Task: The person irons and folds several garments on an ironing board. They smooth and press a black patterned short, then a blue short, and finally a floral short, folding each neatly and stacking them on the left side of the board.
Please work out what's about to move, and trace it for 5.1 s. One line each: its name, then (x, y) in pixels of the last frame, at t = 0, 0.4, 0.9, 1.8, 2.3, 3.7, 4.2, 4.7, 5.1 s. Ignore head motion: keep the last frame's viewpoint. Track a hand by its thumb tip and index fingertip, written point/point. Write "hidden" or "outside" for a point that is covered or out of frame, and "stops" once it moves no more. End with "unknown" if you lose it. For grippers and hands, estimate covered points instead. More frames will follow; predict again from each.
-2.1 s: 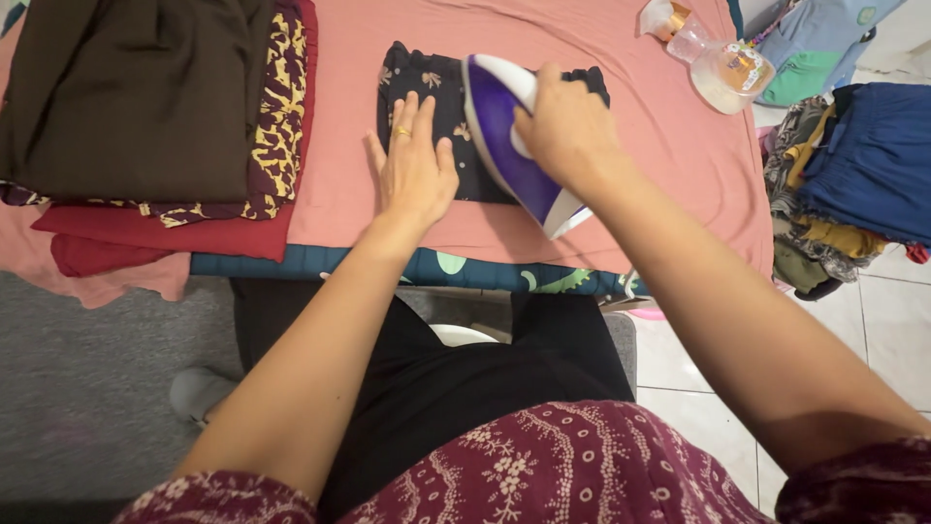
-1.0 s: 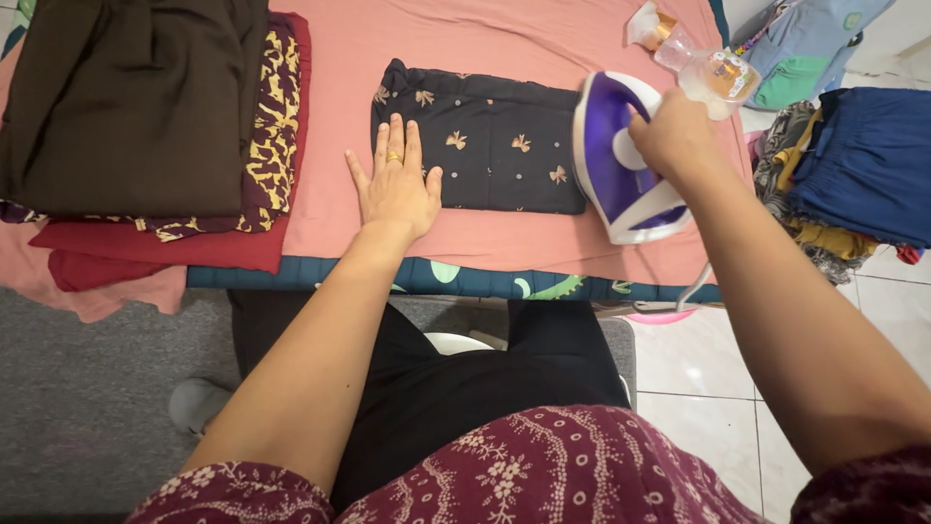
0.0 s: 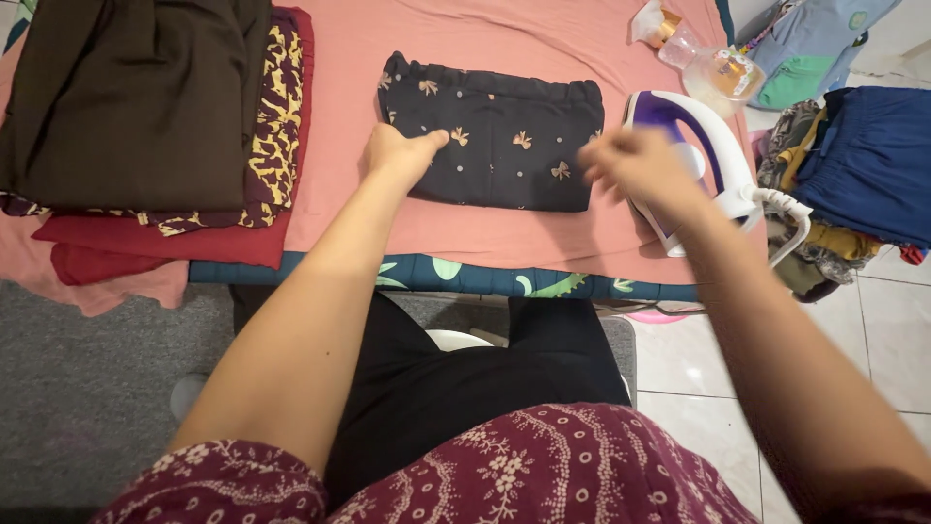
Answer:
black bow-patterned shorts: (492, 135) (487, 142) (451, 131) (162, 111) (48, 76) (139, 97) (141, 99) (130, 96) (114, 89)
left hand: (443, 140)/(405, 143) (448, 128)/(451, 129) (422, 137)/(422, 118) outside/(46, 71) outside (58, 145)/(15, 99) (126, 41)/outside (292, 71)/outside (427, 101)/(401, 28)
right hand: (599, 154)/(592, 163) (544, 169)/(496, 198) (525, 144)/(501, 136) (282, 11)/(247, 13) outside (226, 11)/outside (320, 84)/(335, 30) (432, 142)/(434, 91) (491, 137)/(503, 85)

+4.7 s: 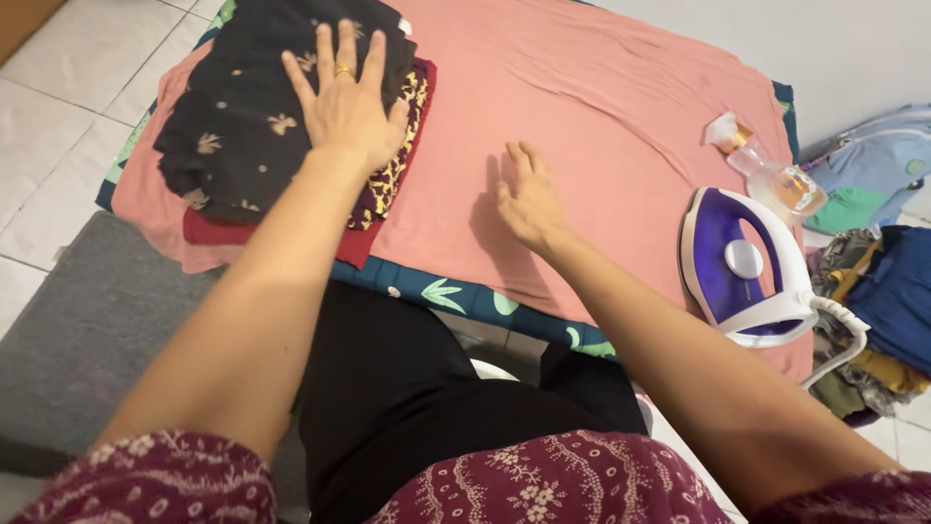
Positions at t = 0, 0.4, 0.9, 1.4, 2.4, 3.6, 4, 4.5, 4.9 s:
purple and white iron: (745, 265) (745, 265) (745, 265) (745, 265) (745, 265) (745, 265) (745, 265) (749, 247) (768, 254)
blue pants: (896, 298) (896, 298) (896, 298) (896, 298) outside (616, 212) (552, 209) (563, 184) (571, 182)
left hand: (402, 109)/(376, 33) (511, 151)/(502, 89) (646, 206)/(647, 152) (660, 214)/(660, 166) (633, 234)/(636, 190) (548, 249)/(565, 124) (524, 225)/(511, 196) (548, 202)/(516, 193) (552, 205)/(511, 177)
right hand: (502, 186)/(512, 144) (556, 191)/(575, 148) (795, 207)/(796, 179) outside outside (621, 165)/(590, 166) (682, 162)/(697, 157) (761, 226)/(807, 211) (789, 220)/(845, 191)

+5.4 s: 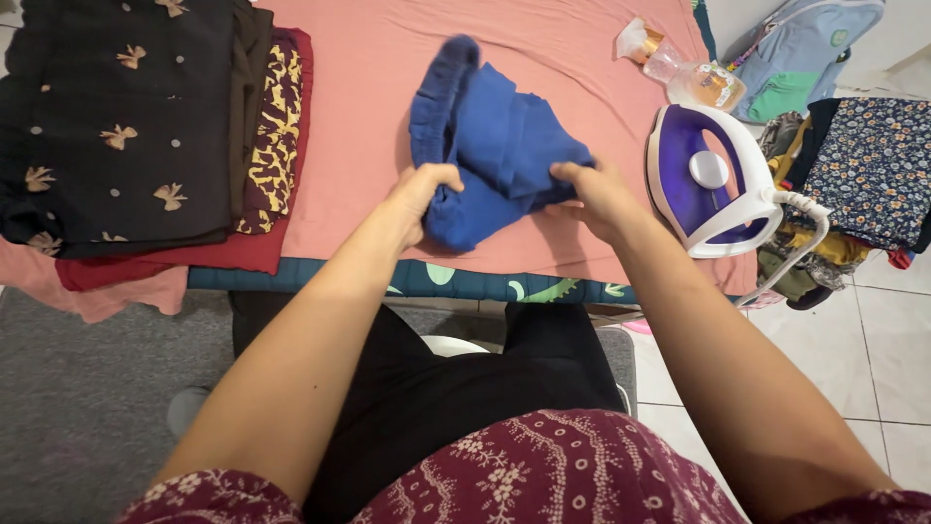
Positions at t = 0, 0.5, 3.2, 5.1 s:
purple and white iron: (710, 178) (710, 178) (710, 178) (611, 139)
blue pants: (487, 153) (460, 159) (406, 130) hidden
left hand: (457, 179)/(458, 173) (384, 159)/(349, 131) (362, 30)/(335, 26) unknown
right hand: (554, 166)/(556, 158) (553, 165)/(569, 166) (617, 141)/(615, 145) (608, 94)/(634, 119)

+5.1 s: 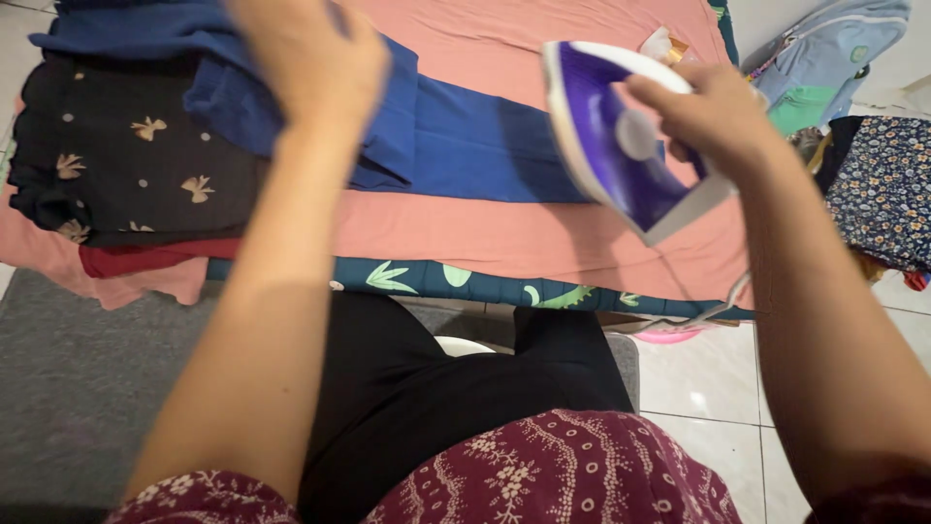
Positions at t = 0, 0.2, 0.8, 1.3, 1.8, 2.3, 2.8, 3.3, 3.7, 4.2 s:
purple and white iron: (634, 140) (558, 156) (491, 155) (517, 142) (566, 155) (576, 127) (618, 181) (665, 154) (673, 150) (604, 167)
blue pants: hidden (324, 98) (322, 100) (340, 100) (354, 106) (353, 103) stops
right hand: (633, 93)/(658, 120) (536, 116)/(564, 116) (466, 120)/(498, 108) (494, 101)/(527, 92) (548, 115)/(583, 109) (561, 84)/(595, 80) (602, 143)/(637, 139) (657, 111)/(693, 110) (663, 107)/(690, 125) (585, 143)/(610, 134)

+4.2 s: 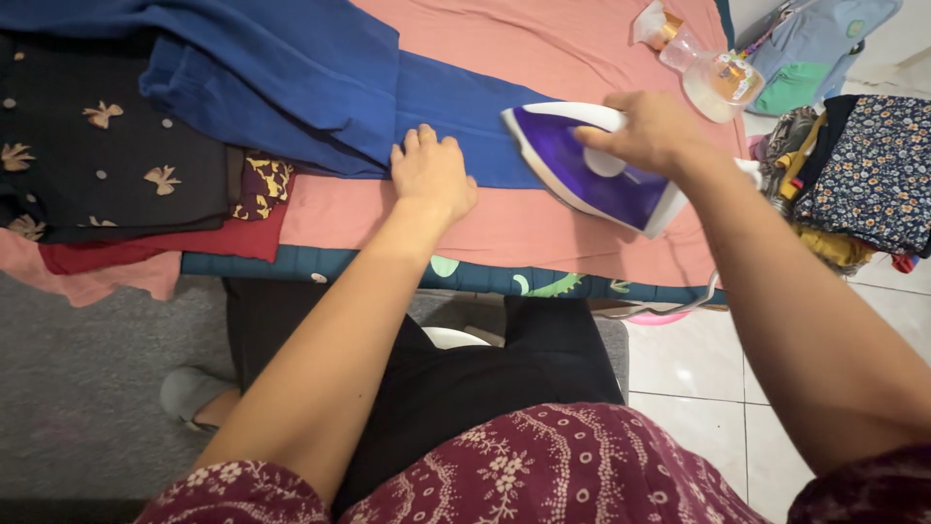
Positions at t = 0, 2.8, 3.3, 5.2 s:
purple and white iron: (599, 163) (739, 213) stops
blue pants: (349, 93) (357, 109) hidden (401, 115)
left hand: (466, 179)/(443, 145) outside unknown
right hand: (580, 139)/(604, 130) (742, 152)/(771, 118) (510, 150)/(528, 78) (646, 168)/(659, 162)

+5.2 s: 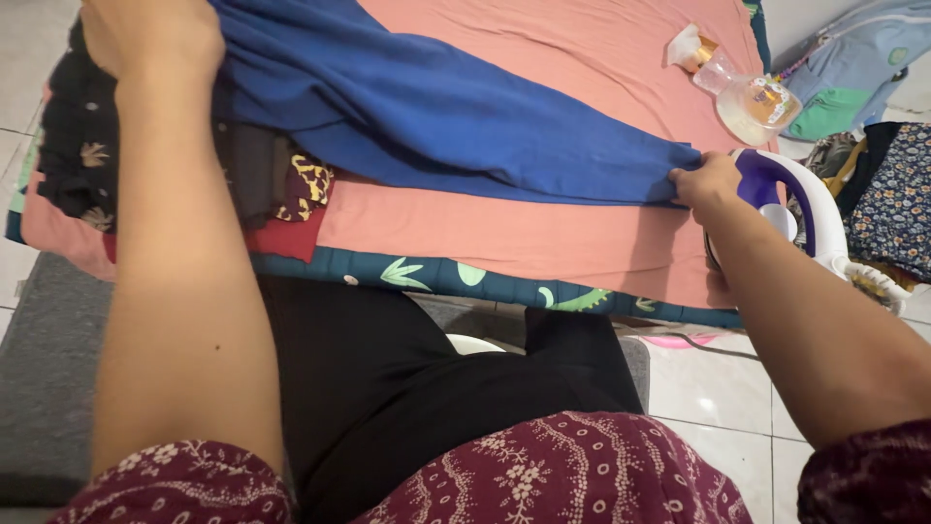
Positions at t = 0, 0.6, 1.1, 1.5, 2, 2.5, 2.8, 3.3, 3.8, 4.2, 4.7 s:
purple and white iron: (778, 218) (778, 218) (778, 218) (778, 218) (778, 218) (778, 218) (765, 220) (701, 144) (572, 149) (556, 122) (549, 148)
blue pants: (429, 114) (423, 121) (427, 122) (438, 129) (407, 118) (402, 114) (404, 112) (394, 107) (381, 106) stops
left hand: outside (228, 140)/(196, 63) (165, 62)/(168, 40) (414, 80)/(417, 59) (481, 191)/(487, 145) (490, 181)/(469, 130) (488, 177)/(471, 129) (468, 170)/(457, 115) (473, 166)/(444, 104) (472, 168)/(445, 105) (482, 160)/(441, 105)
right hand: (672, 174)/(687, 168) (676, 170)/(693, 163) (680, 167)/(700, 157) (678, 152)/(675, 130) (674, 142)/(683, 124) (660, 159)/(704, 127) (765, 181)/(806, 174) (718, 129)/(734, 88) (596, 133)/(587, 109) (590, 97)/(582, 71) (577, 131)/(570, 105)

